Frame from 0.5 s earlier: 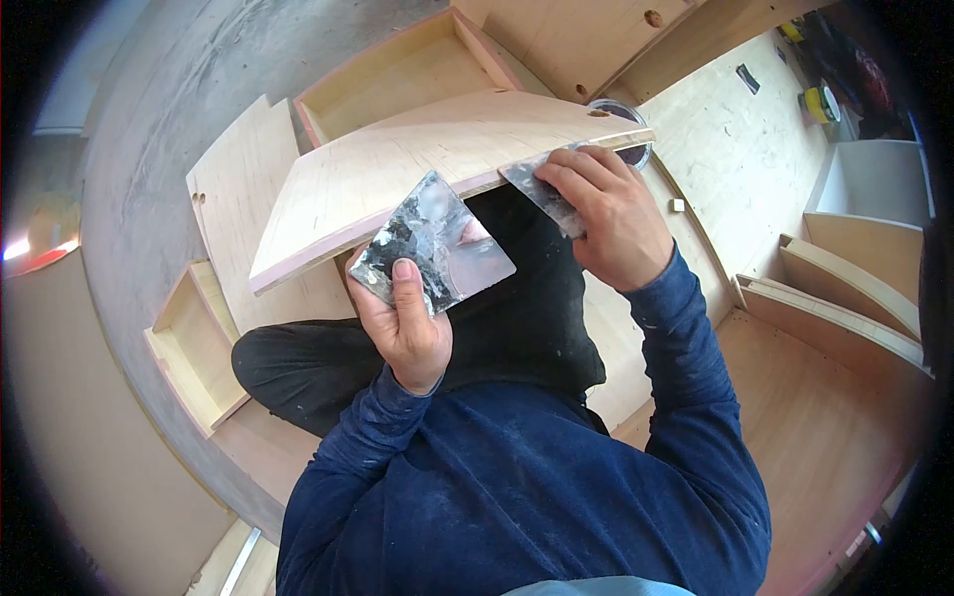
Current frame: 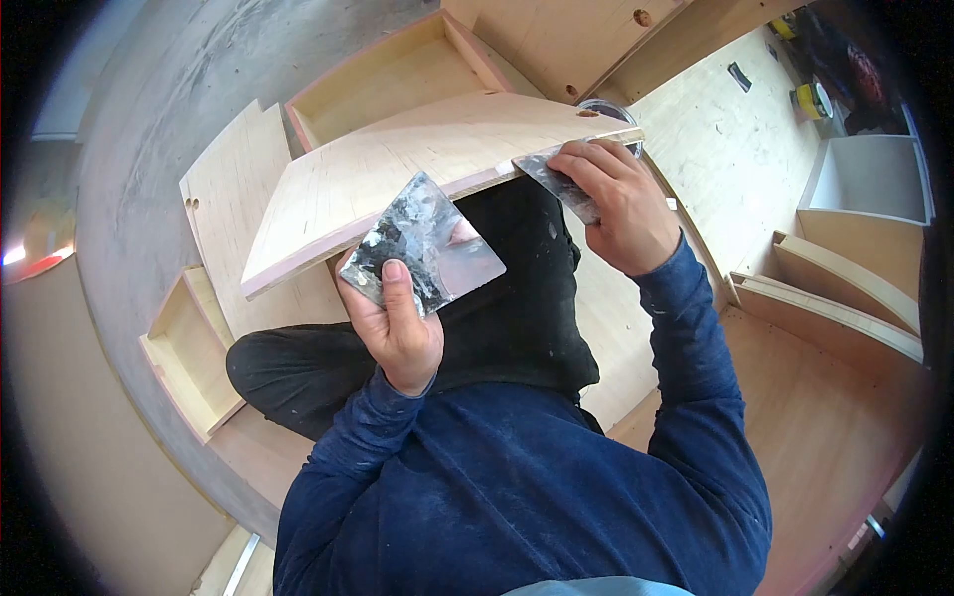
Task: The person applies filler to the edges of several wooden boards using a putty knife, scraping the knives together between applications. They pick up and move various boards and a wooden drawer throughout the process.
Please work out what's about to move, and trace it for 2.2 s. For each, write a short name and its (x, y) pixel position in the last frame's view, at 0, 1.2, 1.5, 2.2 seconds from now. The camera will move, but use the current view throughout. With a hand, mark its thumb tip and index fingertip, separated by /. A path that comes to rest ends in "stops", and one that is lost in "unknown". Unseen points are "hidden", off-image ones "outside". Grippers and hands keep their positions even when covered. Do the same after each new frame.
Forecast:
narrow metal putty scraper: (558, 180) (628, 162) (628, 164) (644, 165)
right hand: (599, 207)/(561, 164) (652, 185)/(629, 144) (656, 184)/(630, 148) (672, 182)/(643, 146)

